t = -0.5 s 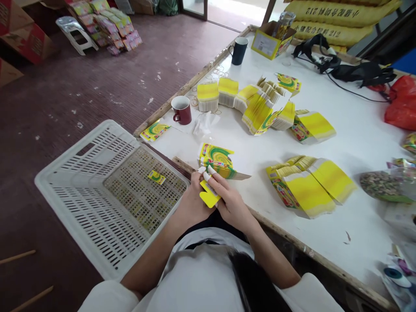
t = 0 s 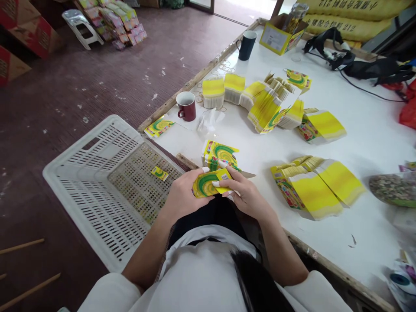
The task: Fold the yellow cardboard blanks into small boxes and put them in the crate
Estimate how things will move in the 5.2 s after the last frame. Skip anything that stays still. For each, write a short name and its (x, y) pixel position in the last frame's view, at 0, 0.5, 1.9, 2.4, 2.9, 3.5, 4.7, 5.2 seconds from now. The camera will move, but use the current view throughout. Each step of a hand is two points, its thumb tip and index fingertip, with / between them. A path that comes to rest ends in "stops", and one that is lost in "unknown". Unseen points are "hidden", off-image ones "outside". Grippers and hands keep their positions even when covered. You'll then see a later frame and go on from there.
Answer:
yellow cardboard box: (211, 183) (151, 167) (138, 165) stops
yellow cardboard box: hidden (221, 155) (195, 180) (194, 183) (198, 185) (197, 180) (228, 199) (223, 189)
left hand: (213, 195)/(208, 172) (171, 180)/(149, 164) (192, 186)/(209, 173) unknown
right hand: (223, 189)/(213, 185) (231, 169)/(233, 160) (221, 185)/(221, 182) (208, 198)/(213, 197) (204, 204)/(210, 193) (208, 201)/(203, 198) (220, 193)/(213, 180) (227, 193)/(223, 173)

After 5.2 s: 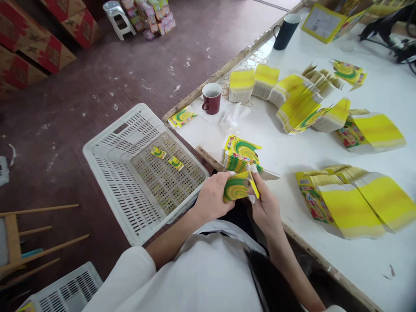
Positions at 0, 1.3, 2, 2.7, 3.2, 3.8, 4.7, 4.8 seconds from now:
yellow cardboard box: (239, 186) (171, 175) stops
yellow cardboard box: (242, 149) (243, 150) (208, 179) (231, 180) (227, 186) (234, 189) (229, 187) (232, 187)
left hand: (234, 199)/(234, 176) (201, 191)/(198, 173) (190, 177)/(213, 170) (232, 183)/(235, 183) (227, 201)/(224, 173) (233, 206)/(231, 185) (228, 198)/(226, 171) (229, 202)/(228, 174)
right hand: (247, 191)/(246, 170) (251, 158)/(255, 159) (213, 204)/(227, 190) (246, 190)/(249, 190) (231, 195)/(228, 186) (228, 198)/(225, 172) (231, 197)/(224, 185) (232, 195)/(226, 185)

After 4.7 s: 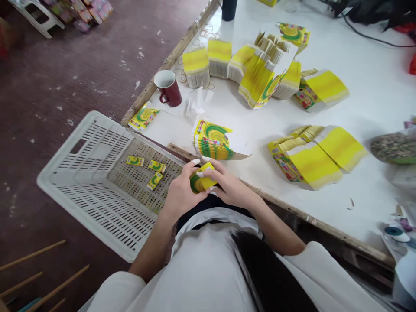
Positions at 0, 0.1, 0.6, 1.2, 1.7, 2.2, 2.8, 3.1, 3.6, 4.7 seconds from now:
yellow cardboard box: (203, 179) (207, 178) (208, 177) (158, 176) (168, 195) stops
yellow cardboard box: hidden hidden (212, 137) (213, 136) (196, 152) (187, 172) (201, 176) (208, 183) (206, 180) (151, 175)
left hand: (208, 189)/(199, 163) (210, 192)/(202, 165) (210, 185)/(204, 168) (171, 188)/(151, 171) (200, 192)/(200, 166) (185, 178)/(188, 170) (208, 192)/(196, 165) (213, 194)/(203, 172) (206, 188)/(199, 170) (167, 184)/(146, 167)
right hand: (210, 187)/(199, 177) (211, 185)/(202, 177) (212, 186)/(210, 166) (225, 145)/(227, 140) (216, 164)/(219, 157) (200, 184)/(202, 178) (211, 182)/(209, 170) (209, 177)/(198, 168) (213, 184)/(199, 176) (220, 150)/(223, 141)

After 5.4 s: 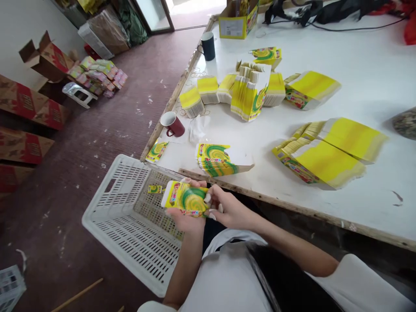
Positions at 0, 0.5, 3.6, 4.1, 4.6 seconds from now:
yellow cardboard box: (187, 198) (195, 194) (170, 193) (194, 201) (194, 201)
yellow cardboard box: hidden (214, 154) hidden hidden (205, 180)
left hand: (165, 205)/(187, 182) (193, 193)/(191, 189) (201, 213)/(189, 199) (219, 208)/(208, 190) (195, 217)/(202, 178)
right hand: (208, 213)/(212, 203) (221, 192)/(213, 194) unknown

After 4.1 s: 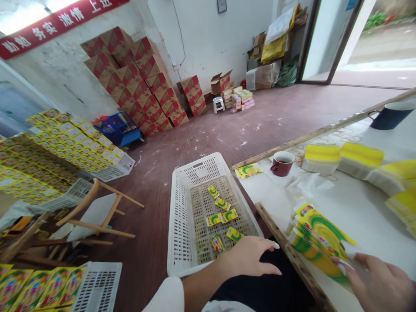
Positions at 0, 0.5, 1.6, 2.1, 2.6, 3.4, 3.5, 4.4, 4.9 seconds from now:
yellow cardboard box: hidden (293, 239) (280, 273) (305, 283) (296, 270) (238, 210) (235, 207) (245, 209) (245, 209)
yellow cardboard box: hidden hidden hidden hidden (324, 228) (324, 228) (321, 225) (270, 234) (276, 235)
left hand: (287, 283)/(281, 250) (284, 267)/(295, 236) (278, 271)/(284, 227) outside/(304, 255) (295, 291)/(293, 250) (245, 228)/(236, 203) (235, 217)/(225, 197) (278, 236)/(279, 238) (260, 230)/(284, 238)

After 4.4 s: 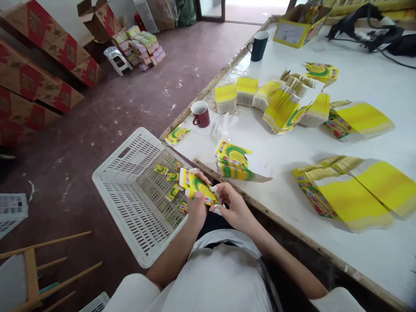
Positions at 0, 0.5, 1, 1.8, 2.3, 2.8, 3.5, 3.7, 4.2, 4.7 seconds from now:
yellow cardboard box: (198, 186) (201, 185) (202, 189) (215, 187) (219, 186) (214, 204) (223, 198) (227, 195) (222, 190) (206, 183)
left hand: (197, 187)/(206, 184) (181, 193)/(208, 183) unknown
right hand: (207, 207)/(213, 194) (209, 207)/(217, 192) (210, 210)/(213, 193) (224, 190)/(225, 188) (224, 190)/(227, 189) (228, 200)/(218, 205) (224, 199)/(217, 178) (231, 195)/(219, 180) (226, 198)/(226, 179) (243, 165)/(244, 161)

